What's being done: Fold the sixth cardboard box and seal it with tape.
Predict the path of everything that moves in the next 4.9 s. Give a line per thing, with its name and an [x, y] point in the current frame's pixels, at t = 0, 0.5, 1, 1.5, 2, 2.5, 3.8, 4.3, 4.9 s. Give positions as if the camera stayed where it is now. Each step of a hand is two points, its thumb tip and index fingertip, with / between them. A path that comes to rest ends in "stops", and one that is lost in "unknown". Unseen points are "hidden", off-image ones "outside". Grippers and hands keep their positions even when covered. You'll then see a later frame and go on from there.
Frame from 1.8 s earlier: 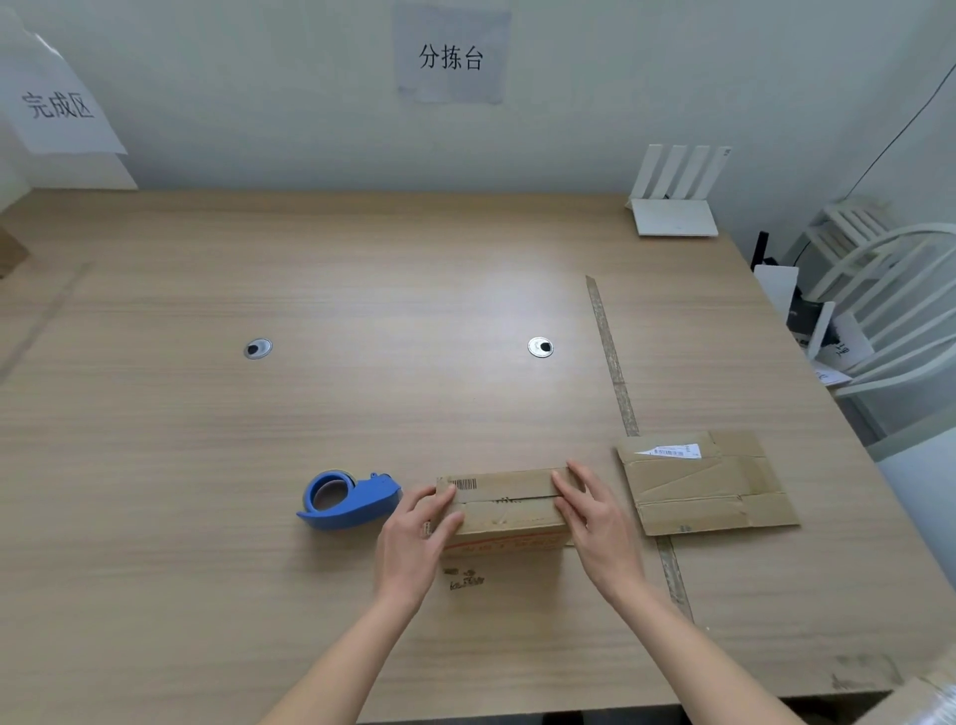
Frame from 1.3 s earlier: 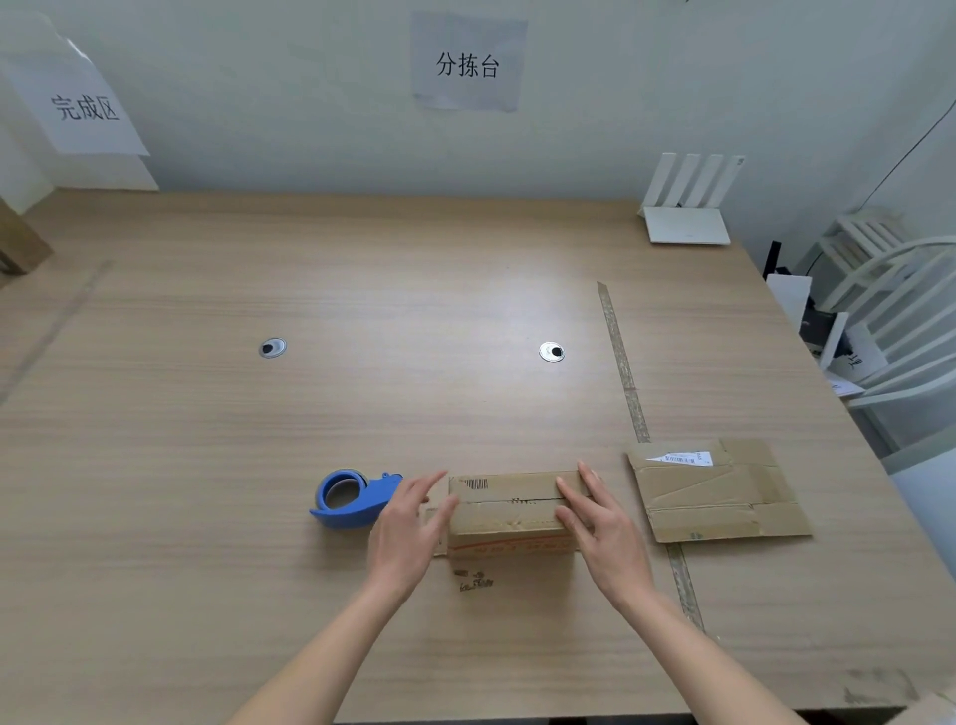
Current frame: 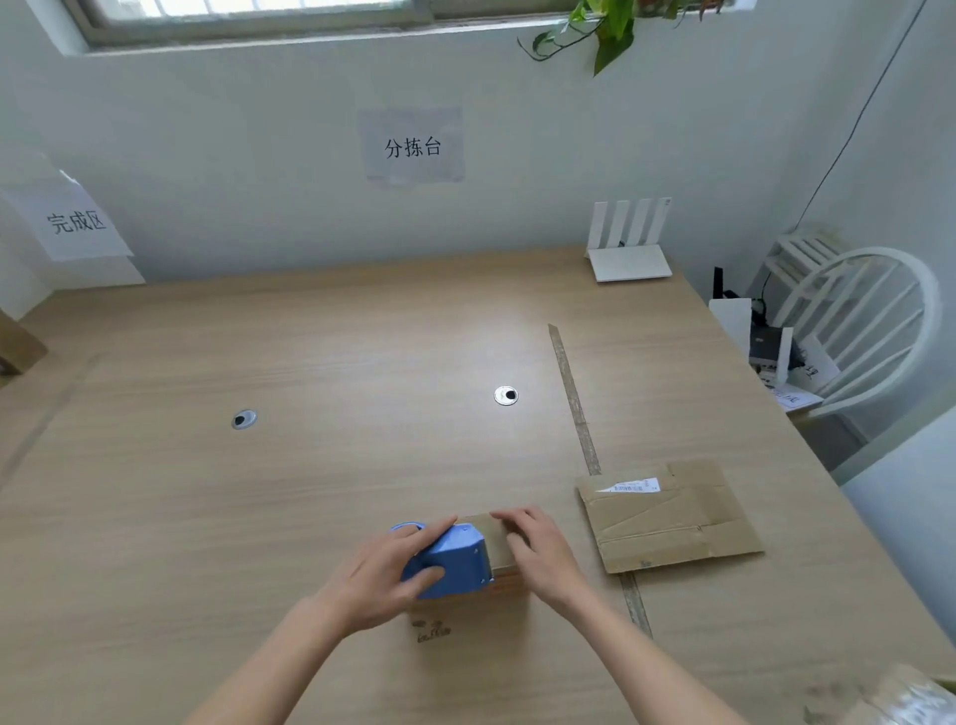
small brown cardboard box: [497, 556] [498, 566] [498, 566] [498, 566] [498, 566] [498, 566] [437, 556] [410, 551] [408, 555]
blue tape dispenser: [444, 559] [452, 553] [441, 548] [446, 546] [452, 545] [450, 546] [334, 552] [330, 542] [316, 545]
left hand: [436, 564]/[454, 511] [447, 555]/[463, 507] [444, 532]/[451, 491] [462, 527]/[467, 502] [468, 525]/[473, 498] [470, 524]/[476, 498] [355, 531]/[368, 509] [350, 521]/[364, 500] [340, 528]/[356, 506]
right hand: [514, 535]/[493, 517] [487, 539]/[490, 543] [524, 528]/[520, 538] [541, 542]/[533, 555] [540, 554]/[537, 562] [529, 561]/[555, 554] [492, 580]/[488, 507] [435, 521]/[474, 488] [419, 544]/[434, 528]

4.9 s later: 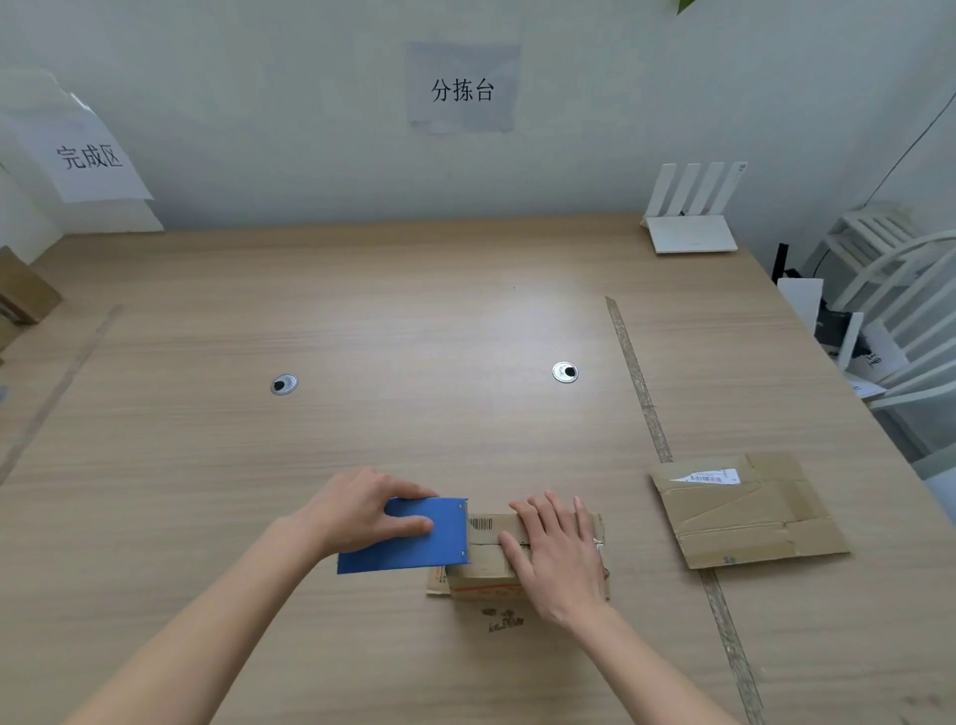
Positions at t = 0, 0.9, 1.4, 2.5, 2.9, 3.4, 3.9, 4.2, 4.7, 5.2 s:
small brown cardboard box: [515, 553] [498, 554] [495, 558] [538, 569] [563, 574] [575, 532] [542, 480] [526, 480] [510, 429] [510, 429]
blue tape dispenser: [406, 535] [366, 571] [353, 563] [356, 580] [356, 580] [356, 580] [356, 580] [356, 580] [354, 570] [374, 446]
left hand: [432, 517]/[443, 492] [380, 556]/[373, 540] [368, 606]/[357, 544] [462, 557]/[455, 541] [471, 550]/[441, 522] [542, 550]/[522, 505] [497, 502]/[486, 467] [417, 538]/[397, 504] [380, 576]/[354, 529] [379, 452]/[381, 401]
right hand: [506, 535]/[515, 516] [506, 540]/[516, 518] [507, 539]/[516, 515] [508, 538]/[517, 515] [577, 546]/[552, 512] [556, 548]/[547, 500] [518, 513]/[518, 468] [524, 495]/[515, 461] [541, 496]/[534, 466] [457, 406]/[449, 370]

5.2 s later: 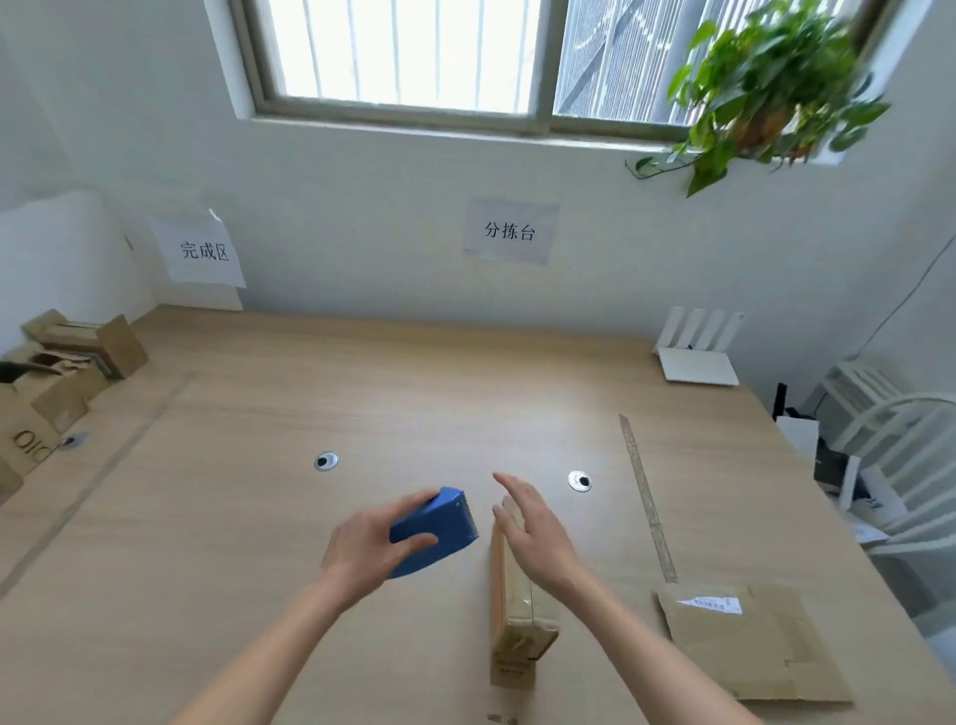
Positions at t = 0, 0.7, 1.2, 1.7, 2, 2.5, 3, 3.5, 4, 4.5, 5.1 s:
small brown cardboard box: [521, 598] [521, 598] [521, 598] [521, 598] [521, 598] [521, 598] [521, 598] [521, 598] [525, 553] [524, 549] [512, 551]
blue tape dispenser: [427, 532] [484, 365] [480, 400] [438, 500] [425, 567] [428, 605] [432, 615] [439, 617] [445, 619] [420, 588] [407, 609]
left hand: [431, 537]/[438, 494] [485, 368]/[503, 325] [485, 394]/[500, 364] [441, 499]/[464, 471] [444, 564]/[458, 540] [452, 593]/[454, 574] [452, 604]/[448, 584] [464, 605]/[456, 584] [469, 615]/[448, 604] [425, 600]/[434, 568] [413, 625]/[422, 577]
right hand: [498, 506]/[493, 474] [514, 363]/[506, 353] [545, 399]/[545, 399] [556, 504]/[553, 507] [576, 580]/[576, 582] [574, 624]/[573, 625] [551, 625]/[546, 625] [561, 580]/[570, 564] [501, 597]/[532, 551] [490, 608]/[535, 551] [484, 628]/[525, 548]

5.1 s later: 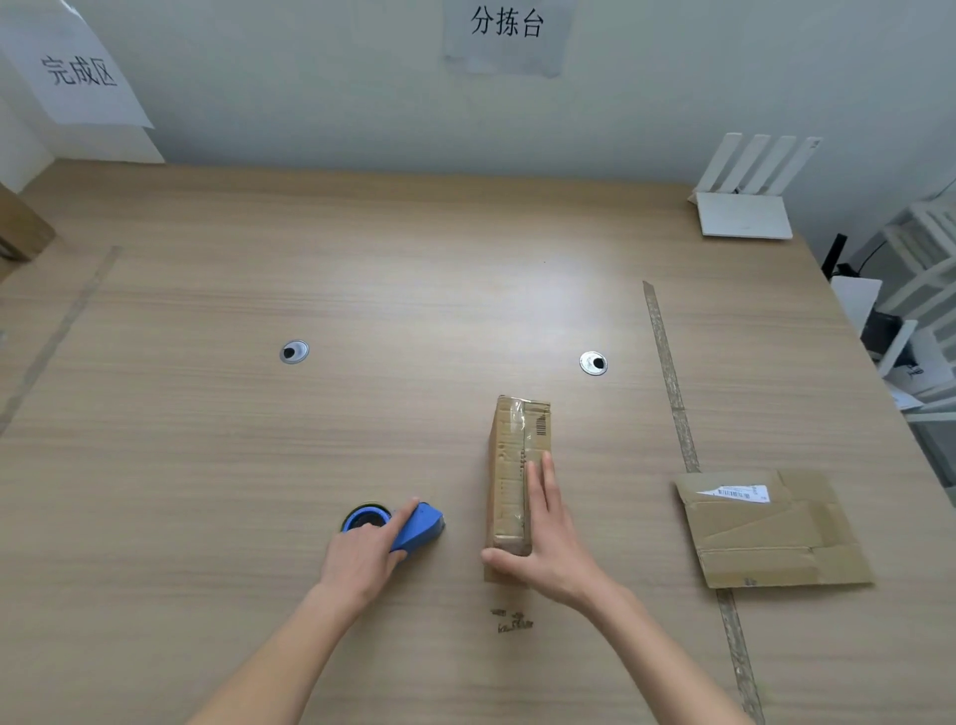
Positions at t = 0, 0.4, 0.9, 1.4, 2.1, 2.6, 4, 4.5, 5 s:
small brown cardboard box: [517, 483] [525, 484] [530, 481] [530, 481] [538, 477] [530, 472] [518, 458] stops
left hand: [404, 537]/[411, 487] [494, 536]/[499, 486] [506, 544]/[511, 513] [520, 556]/[513, 515] [519, 533]/[522, 490] [481, 508]/[484, 448] [526, 503]/[511, 450] [427, 528]/[401, 487] [410, 541]/[402, 497]
right hand: [483, 552]/[532, 458] [536, 533]/[523, 480] [537, 554]/[527, 485] [538, 554]/[528, 487] [543, 536]/[547, 470] [519, 529]/[541, 453] [540, 519]/[534, 452] [534, 485]/[539, 435] [531, 488]/[533, 439]

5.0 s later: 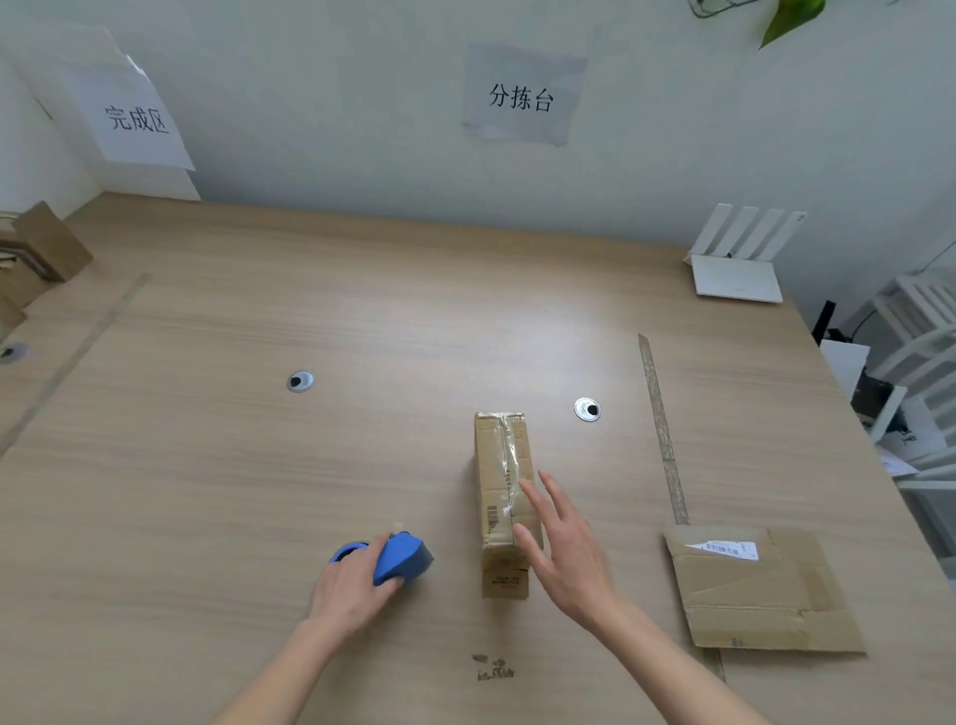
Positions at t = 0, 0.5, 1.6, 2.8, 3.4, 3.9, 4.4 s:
blue tape dispenser: [385, 561] [364, 451] [311, 422] [407, 556] [433, 548] [434, 548] [411, 546]
left hand: [396, 575]/[391, 530] [373, 474]/[391, 413] [386, 408]/[407, 361] [437, 537]/[444, 504] [461, 535]/[464, 504] [463, 535]/[465, 500] [432, 538]/[430, 504]
right hand: [517, 526]/[522, 478] [417, 423]/[408, 391] [527, 422]/[536, 443] [542, 540]/[547, 566] [545, 538]/[542, 551] [479, 523]/[519, 469] [486, 525]/[521, 470]

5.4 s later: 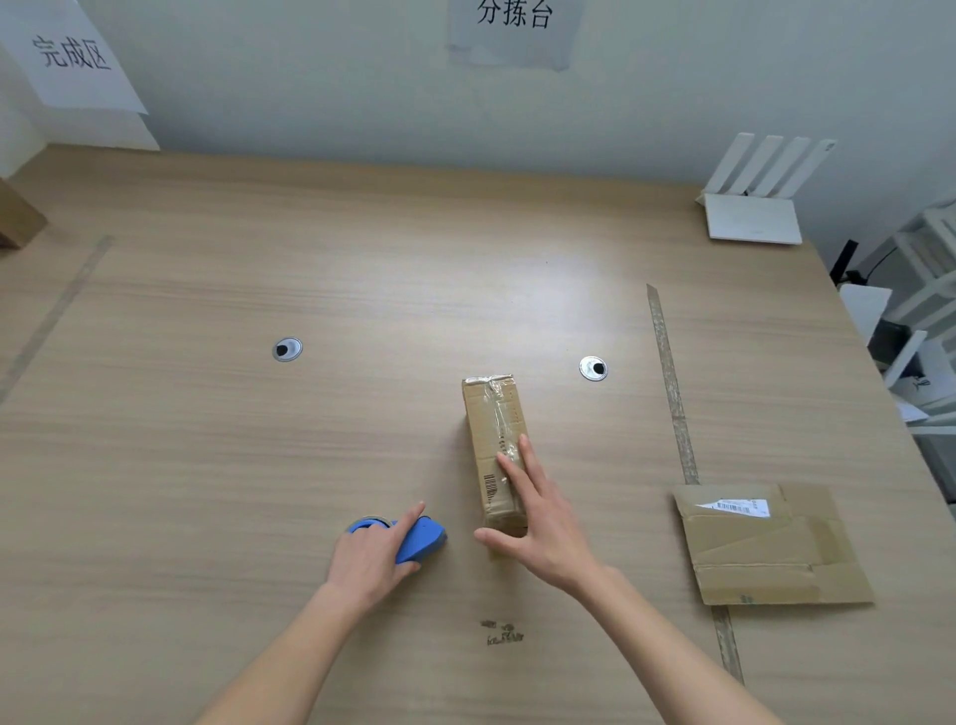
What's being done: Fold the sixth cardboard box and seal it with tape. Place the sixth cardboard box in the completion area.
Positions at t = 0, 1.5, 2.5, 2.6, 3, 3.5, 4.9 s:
small brown cardboard box: [497, 454] [505, 460] [509, 453] [504, 453] [508, 350] [286, 151] outside
left hand: [420, 552]/[419, 493] [520, 523]/[507, 488] [515, 489]/[504, 444] [513, 480]/[490, 425] [491, 386]/[486, 340] [272, 210]/[173, 142] outside
right hand: [477, 531]/[499, 451] [537, 520]/[518, 470] [535, 471]/[535, 424] [532, 470]/[540, 423] [552, 323]/[530, 332] [405, 102]/[363, 167] outside

